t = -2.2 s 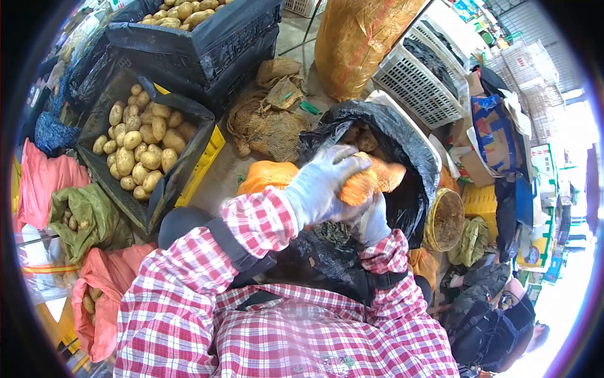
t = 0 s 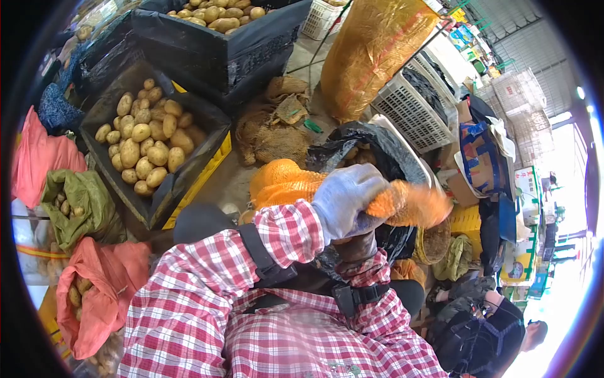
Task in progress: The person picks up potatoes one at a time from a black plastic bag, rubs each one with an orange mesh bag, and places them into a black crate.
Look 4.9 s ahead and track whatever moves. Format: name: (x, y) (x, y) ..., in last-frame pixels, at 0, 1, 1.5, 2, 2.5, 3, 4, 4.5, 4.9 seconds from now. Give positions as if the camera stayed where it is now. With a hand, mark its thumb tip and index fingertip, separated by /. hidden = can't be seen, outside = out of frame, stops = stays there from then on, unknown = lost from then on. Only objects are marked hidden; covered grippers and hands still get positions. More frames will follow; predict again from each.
orange mesh bag: (330, 191) (330, 176) (306, 186) (315, 194) (301, 175) (312, 191) (341, 179) (331, 197) (355, 198)
large oval potato: hidden (379, 203) (405, 193) (386, 193) (351, 213) (413, 188) (368, 200) (356, 193) (358, 217)
left hand: (381, 176)/(377, 162) (363, 156)/(364, 149) (353, 191)/(356, 180) (370, 204)/(372, 188) (343, 149)/(341, 140) (357, 196)/(356, 180) (347, 141)/(357, 139) (346, 158)/(351, 155) (378, 196)/(386, 176)
right hand: (373, 204)/(346, 184) (407, 194)/(381, 179) (433, 188)/(409, 172) (410, 186)/(386, 171) (389, 197)/(352, 177) (441, 189)/(414, 163) (387, 195)/(372, 177) (385, 187)/(377, 171) (389, 193)/(362, 177)

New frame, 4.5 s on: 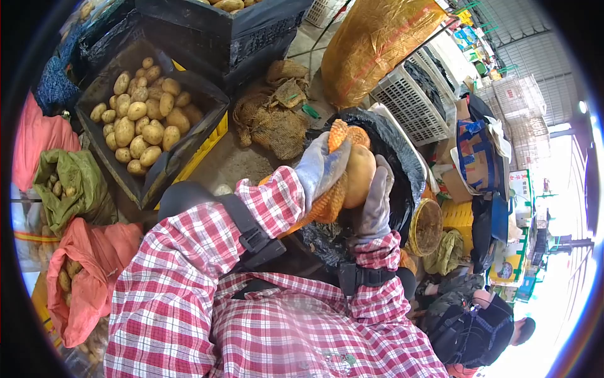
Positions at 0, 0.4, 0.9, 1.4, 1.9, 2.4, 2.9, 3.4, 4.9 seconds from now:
orange mesh bag: (328, 180) (354, 180) (335, 169) (317, 170) (347, 158) (267, 155) (234, 185) (309, 175) (358, 173)
large oval potato: (356, 176) (355, 202) (364, 189) (392, 183) (369, 179) (361, 167) (246, 83) (193, 104) (193, 104)
left hand: (347, 141)/(351, 139) (378, 180)/(387, 160) (361, 138)/(356, 124) (341, 132)/(344, 132) (371, 175)/(371, 147) (336, 163)/(326, 133) (297, 192)/(291, 183) (345, 145)/(346, 120) (374, 190)/(386, 162)
right hand: (385, 172)/(377, 156) (388, 178)/(361, 161) (396, 184)/(368, 166) (425, 184)/(400, 160) (402, 168)/(373, 145) (367, 144)/(333, 128) (284, 62)/(280, 64) (326, 157)/(336, 127) (382, 187)/(362, 163)

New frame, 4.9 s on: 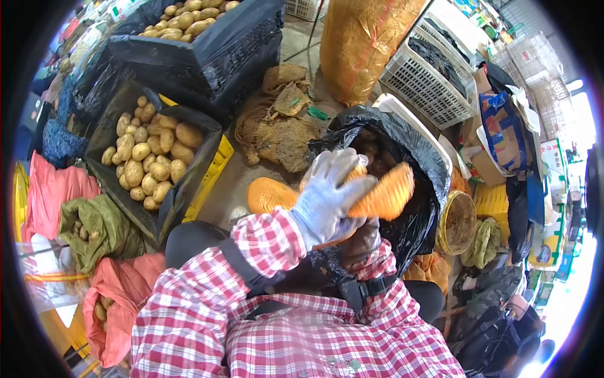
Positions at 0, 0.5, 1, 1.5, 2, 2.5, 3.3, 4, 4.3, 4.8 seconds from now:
orange mesh bag: (340, 197) (296, 205) (291, 200) (276, 199) (290, 212) (276, 219) (268, 221) (277, 218) (279, 229) (274, 234)
large pale potato: hidden (355, 198) (355, 196) (355, 194) (347, 174) (329, 169) (334, 185) (338, 202) (317, 180) (264, 127)
left hand: (362, 213)/(372, 179) (329, 163)/(337, 153) (370, 224)/(363, 175) (276, 125)/(278, 116) (300, 147)/(324, 146) (264, 131)/(278, 127) (281, 141)/(297, 138) (302, 154)/(308, 143) (299, 163)/(289, 141) (258, 165)/(252, 156)
right hand: (375, 206)/(355, 177) (355, 223)/(397, 170) (388, 188)/(355, 160) (389, 186)/(337, 170) (317, 219)/(363, 156) (296, 219)/(332, 154) (316, 227)/(351, 164) (353, 193)/(317, 172) (295, 194)/(283, 181) (204, 109)/(202, 117)

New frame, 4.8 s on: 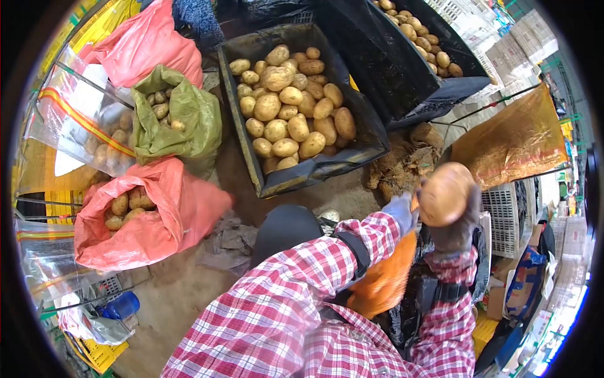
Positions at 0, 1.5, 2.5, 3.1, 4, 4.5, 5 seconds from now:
orange mesh bag: (389, 265) (463, 233) (454, 271) (471, 283) (444, 297) (440, 293) (424, 282)
large pale potato: (445, 194) (271, 156) stops
medium yellow potato: hidden (424, 262) (498, 288) (490, 286) (474, 280) (495, 284) (486, 277)
left hand: (417, 211)/(414, 200) (480, 221)/(477, 212) (480, 257)/(481, 250) (494, 264)/(493, 258) (487, 255)/(485, 263) (474, 265)/(479, 261) (454, 253)/(459, 253)
right hand: (481, 187)/(450, 168) (433, 261)/(423, 253) (510, 292)/(506, 275) (479, 272)/(478, 261) (470, 279)/(488, 263) (503, 286)/(497, 271) (498, 277)/(490, 258)

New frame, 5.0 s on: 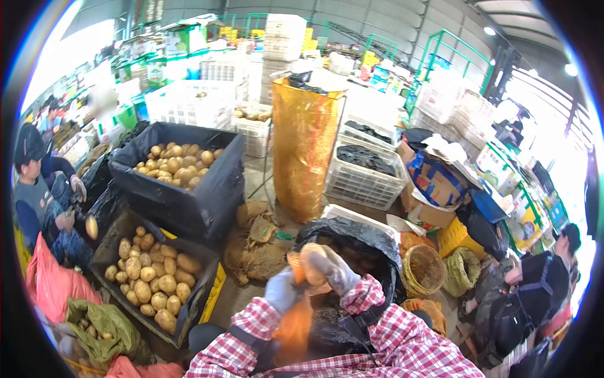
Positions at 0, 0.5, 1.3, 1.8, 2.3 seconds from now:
orange mesh bag: (296, 307) (280, 304) (270, 287) (289, 287) (269, 316)
medium yellow potato: (313, 263) (279, 260) (276, 257) hidden hidden
crate lined with black plastic bag: (344, 283) (344, 283) (340, 289) (334, 298) (322, 332)
left hand: (293, 272)/(299, 267) (259, 262)/(268, 257) (269, 255)/(268, 254) (295, 291)/(288, 288) (277, 319)/(269, 317)
right hand: (315, 255)/(308, 248) (273, 254)/(267, 250) (381, 265)/(397, 253) (378, 285)/(388, 279) (376, 318)/(383, 312)

